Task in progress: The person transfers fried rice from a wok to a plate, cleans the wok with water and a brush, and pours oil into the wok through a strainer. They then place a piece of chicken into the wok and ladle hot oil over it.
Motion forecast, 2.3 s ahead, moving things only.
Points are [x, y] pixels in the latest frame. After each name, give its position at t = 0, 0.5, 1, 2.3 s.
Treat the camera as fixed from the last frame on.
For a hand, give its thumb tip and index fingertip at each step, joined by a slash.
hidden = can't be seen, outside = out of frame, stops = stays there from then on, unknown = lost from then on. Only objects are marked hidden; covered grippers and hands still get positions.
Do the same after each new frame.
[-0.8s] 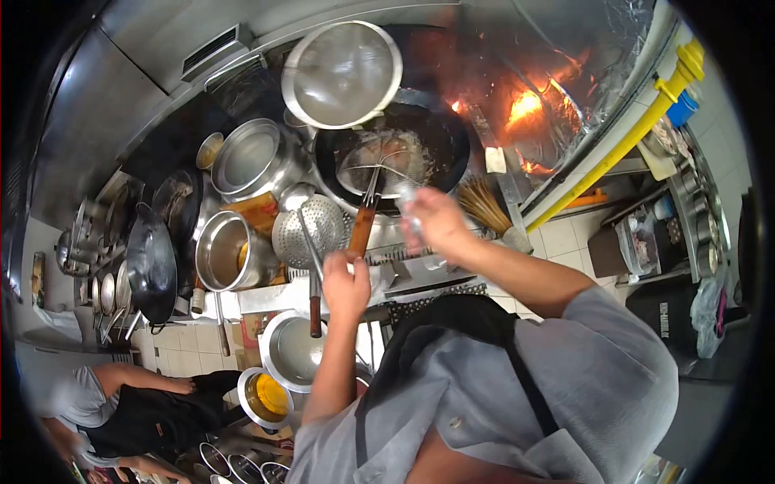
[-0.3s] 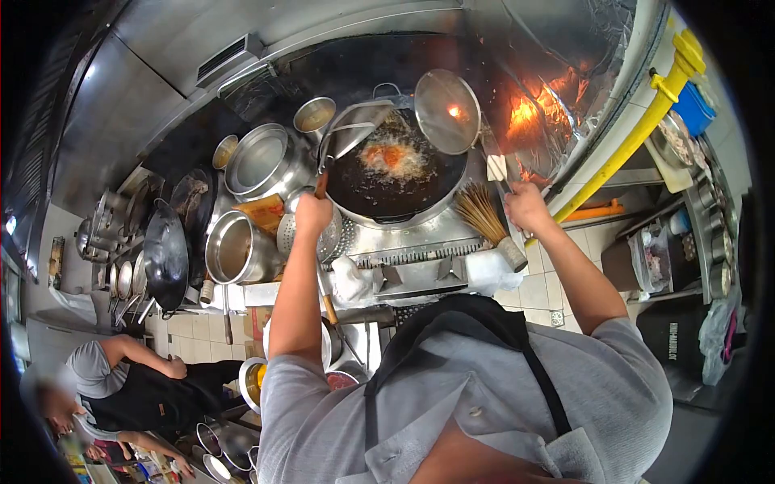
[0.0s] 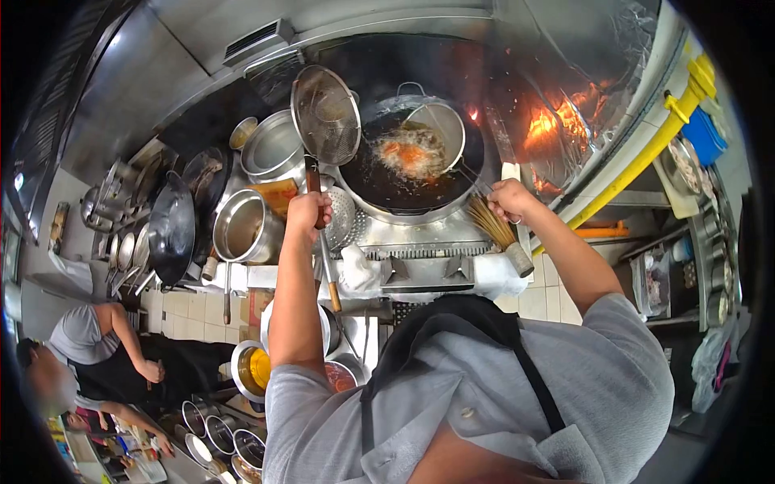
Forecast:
fine mesh strainer with metal handle: [432, 137] [420, 140] [425, 102] [226, 213]
wire skimmer with wooden handle: [326, 116] [300, 129] [400, 143] [370, 166]
piece of fried chicken: [407, 155] [402, 156] [423, 125] [372, 163]
left hand: [321, 199]/[326, 199] [302, 221]/[308, 215] [392, 187]/[396, 187] [277, 327]/[280, 331]
right hand: [491, 195]/[493, 197] [478, 202]/[482, 203] [490, 191]/[488, 190] [266, 278]/[273, 273]

